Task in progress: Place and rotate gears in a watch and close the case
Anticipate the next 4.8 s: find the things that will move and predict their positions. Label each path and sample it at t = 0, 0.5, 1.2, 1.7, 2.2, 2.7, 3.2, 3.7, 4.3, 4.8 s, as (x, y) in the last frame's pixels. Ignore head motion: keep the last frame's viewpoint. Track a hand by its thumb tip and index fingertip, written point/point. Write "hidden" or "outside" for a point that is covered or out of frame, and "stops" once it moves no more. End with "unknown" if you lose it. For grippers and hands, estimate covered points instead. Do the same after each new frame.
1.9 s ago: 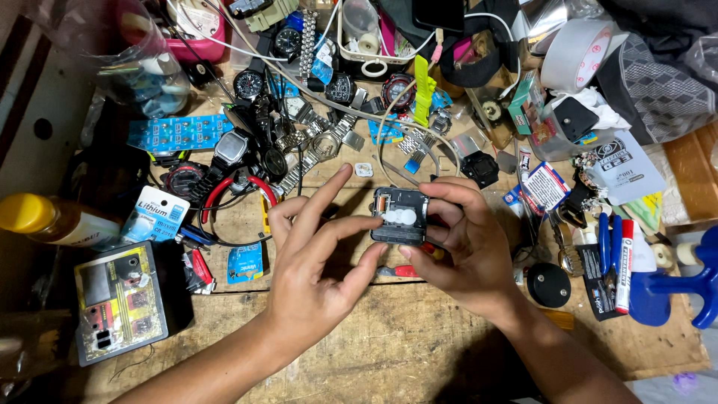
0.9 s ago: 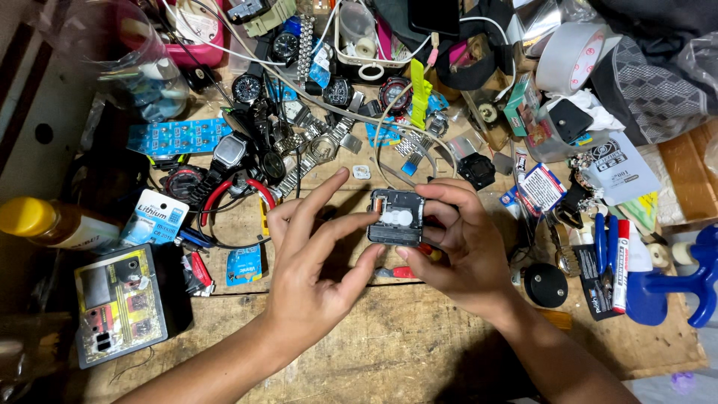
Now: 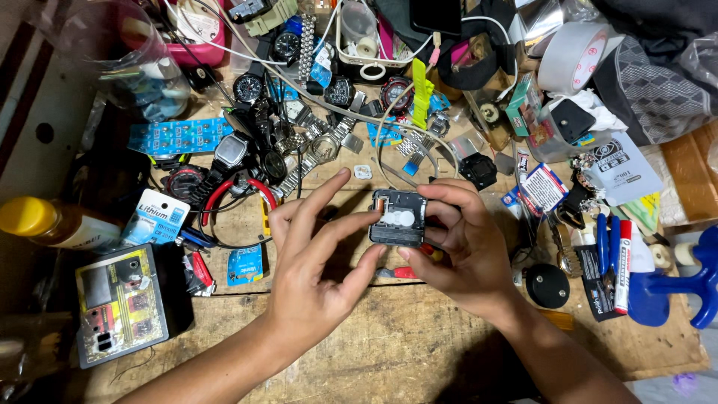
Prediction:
left hand: (382, 247)/(377, 217) (382, 249)/(374, 236) (382, 248)/(375, 225) (382, 249)/(376, 237) (383, 247)/(382, 222) (382, 248)/(375, 228) (382, 248)/(378, 234) (383, 247)/(378, 214) stops

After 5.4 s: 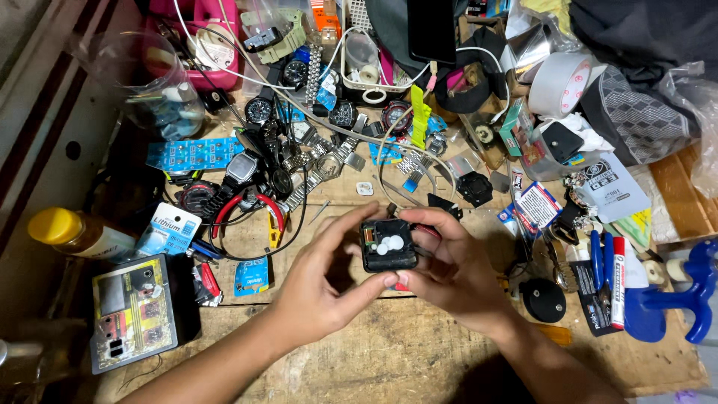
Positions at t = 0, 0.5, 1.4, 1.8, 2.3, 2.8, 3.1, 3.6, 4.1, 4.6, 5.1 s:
black clock movement case with white gears: (388, 245) (388, 254) (393, 259) (392, 258) (391, 257) (381, 239) (355, 213) (336, 200) (376, 233) (384, 245) (391, 254)
black plastic case cover: (444, 205) (444, 205) (444, 205) (444, 205) (444, 205) (444, 205) (444, 205) (447, 210) (448, 211) (441, 215) (418, 230)
left hand: (391, 281)/(376, 206) (399, 289)/(387, 230) (403, 293)/(391, 235) (403, 292)/(391, 234) (404, 293)/(390, 235) (393, 275)/(376, 217) (367, 242)/(345, 192) (349, 228)/(321, 178) (383, 265)/(371, 211) (389, 277)/(384, 221) (394, 287)/(391, 229)
right hand: (402, 277)/(401, 221) (406, 264)/(401, 257) (403, 263)/(400, 255) (400, 262)/(398, 253) (398, 263)/(398, 255) (439, 226)/(432, 219) (452, 240)/(448, 234) (438, 229)/(440, 191) (455, 216)/(446, 205) (435, 237)/(432, 196) (414, 253)/(413, 207)

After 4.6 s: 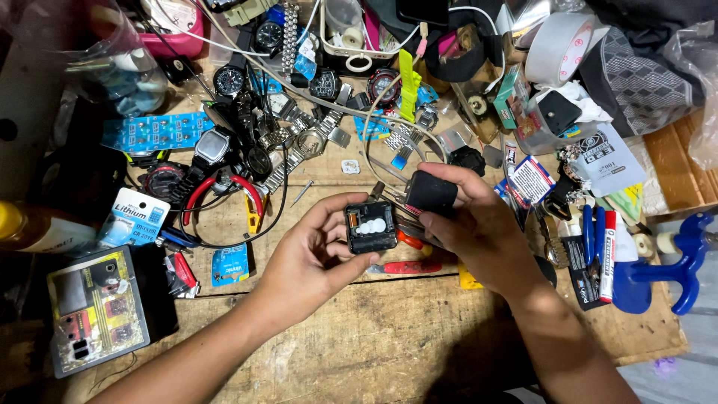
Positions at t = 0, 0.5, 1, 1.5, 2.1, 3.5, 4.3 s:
black clock movement case with white gears: (371, 227) (379, 237) (380, 245) (380, 246) (377, 247) (377, 241) (385, 243)
black plastic case cover: (432, 194) (407, 211) (385, 238) (384, 241) (377, 242) (377, 235) (385, 236)
left hand: (376, 261)/(370, 202) (382, 271)/(378, 210) (383, 276)/(382, 215) (386, 279)/(388, 218) (370, 251)/(378, 217) (371, 249)/(381, 225) (377, 250)/(380, 225)
right hand: (425, 217)/(422, 173) (403, 236)/(402, 186) (391, 258)/(384, 215) (391, 259)/(384, 218) (383, 260)/(376, 227) (401, 230)/(397, 220) (402, 247)/(397, 219)

